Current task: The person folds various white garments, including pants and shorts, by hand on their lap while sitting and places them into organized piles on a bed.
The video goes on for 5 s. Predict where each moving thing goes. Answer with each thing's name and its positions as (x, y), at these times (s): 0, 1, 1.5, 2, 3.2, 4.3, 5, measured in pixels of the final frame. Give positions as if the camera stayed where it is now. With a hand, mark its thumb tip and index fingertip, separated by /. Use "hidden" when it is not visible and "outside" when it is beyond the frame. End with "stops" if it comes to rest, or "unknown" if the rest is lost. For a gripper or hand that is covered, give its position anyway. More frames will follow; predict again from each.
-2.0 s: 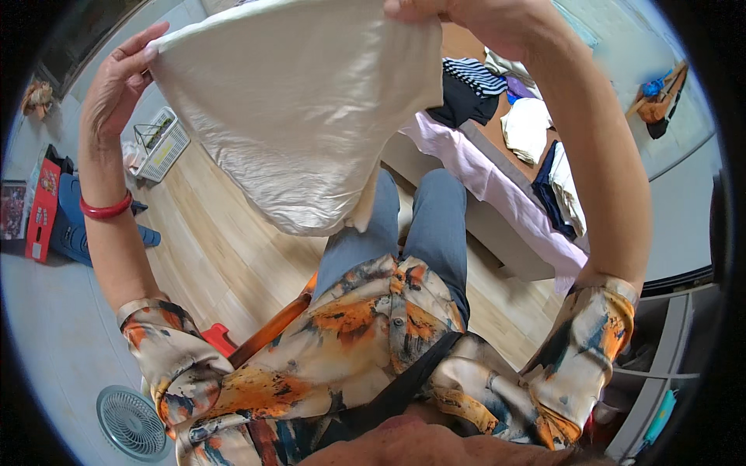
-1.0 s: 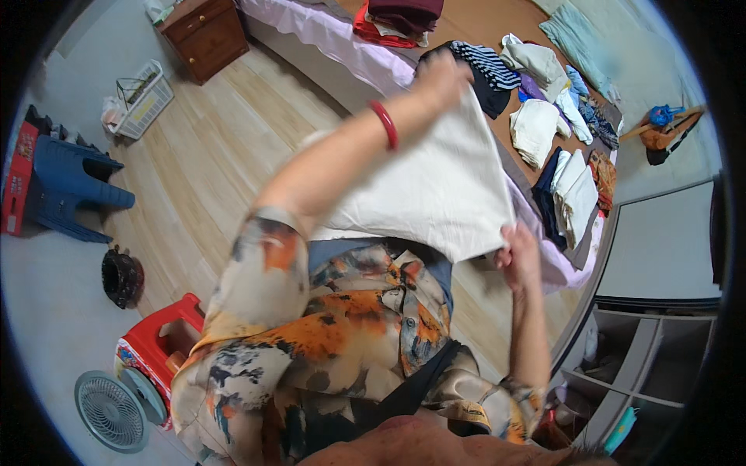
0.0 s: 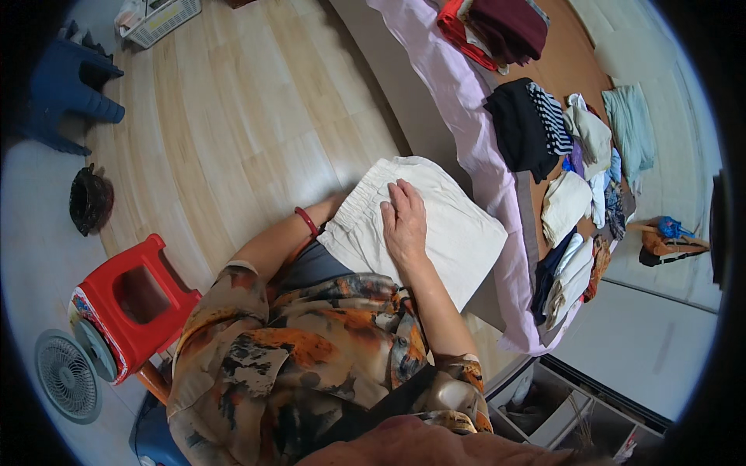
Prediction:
off-white pants: (429, 231) (434, 228) (452, 250) (455, 256) (411, 210) (608, 311) (574, 285)
left hand: (368, 202)/(378, 199) (363, 145)/(396, 146) (434, 252)/(449, 213) (437, 224)/(450, 200) (398, 159)/(387, 146) (590, 274)/(598, 249) (554, 259)/(566, 243)
right hand: (389, 206)/(395, 188) (380, 193)/(393, 172) (465, 281)/(463, 275) (477, 292)/(476, 261) (380, 243)/(384, 230) (583, 306)/(587, 297) (569, 247)/(578, 246)

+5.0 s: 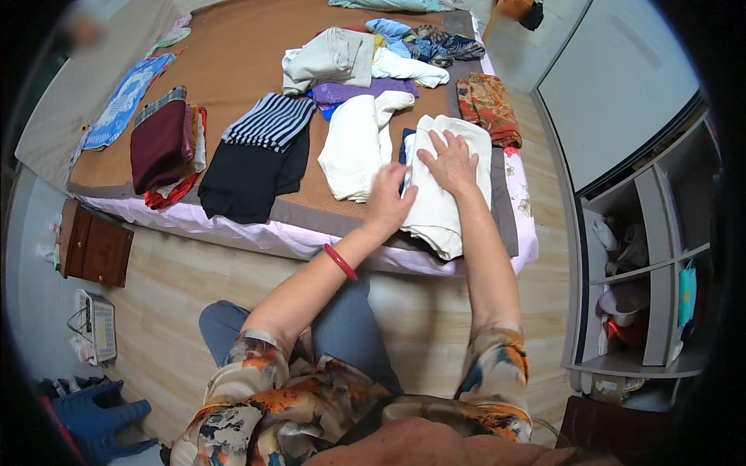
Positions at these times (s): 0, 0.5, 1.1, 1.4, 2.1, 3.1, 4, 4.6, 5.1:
cream white elastic-waist pants: (356, 146) (341, 168) (299, 323) (307, 321) (260, 351) (276, 338) (281, 332) (276, 338) (262, 338)
left hand: (414, 189)/(404, 162) (311, 185)/(323, 175) (291, 371)/(293, 349) (278, 352)/(286, 332) (199, 357)/(196, 344) (266, 363)/(263, 358) (261, 360)/(239, 342) (252, 352)/(250, 349) (197, 360)/(199, 359)

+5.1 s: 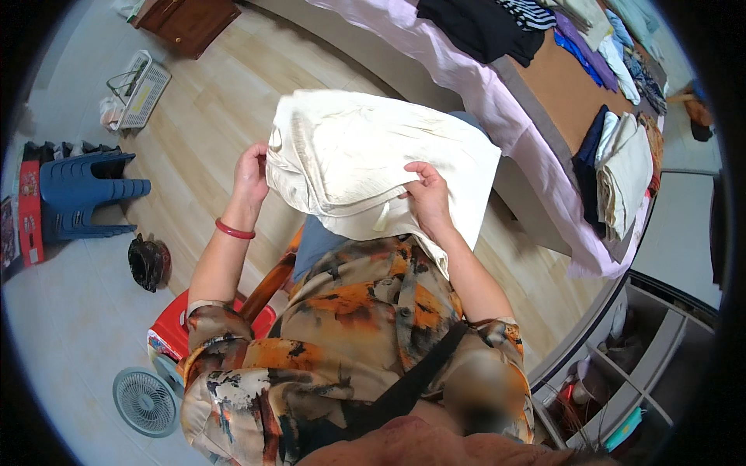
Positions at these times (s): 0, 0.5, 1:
cream white elastic-waist pants: (382, 163) (398, 173) (389, 175)
left hand: (268, 148)/(271, 148) (313, 171)/(331, 149) (300, 128)/(299, 121)
right hand: (404, 181)/(404, 167) (400, 161)/(404, 154) (413, 83)/(409, 85)

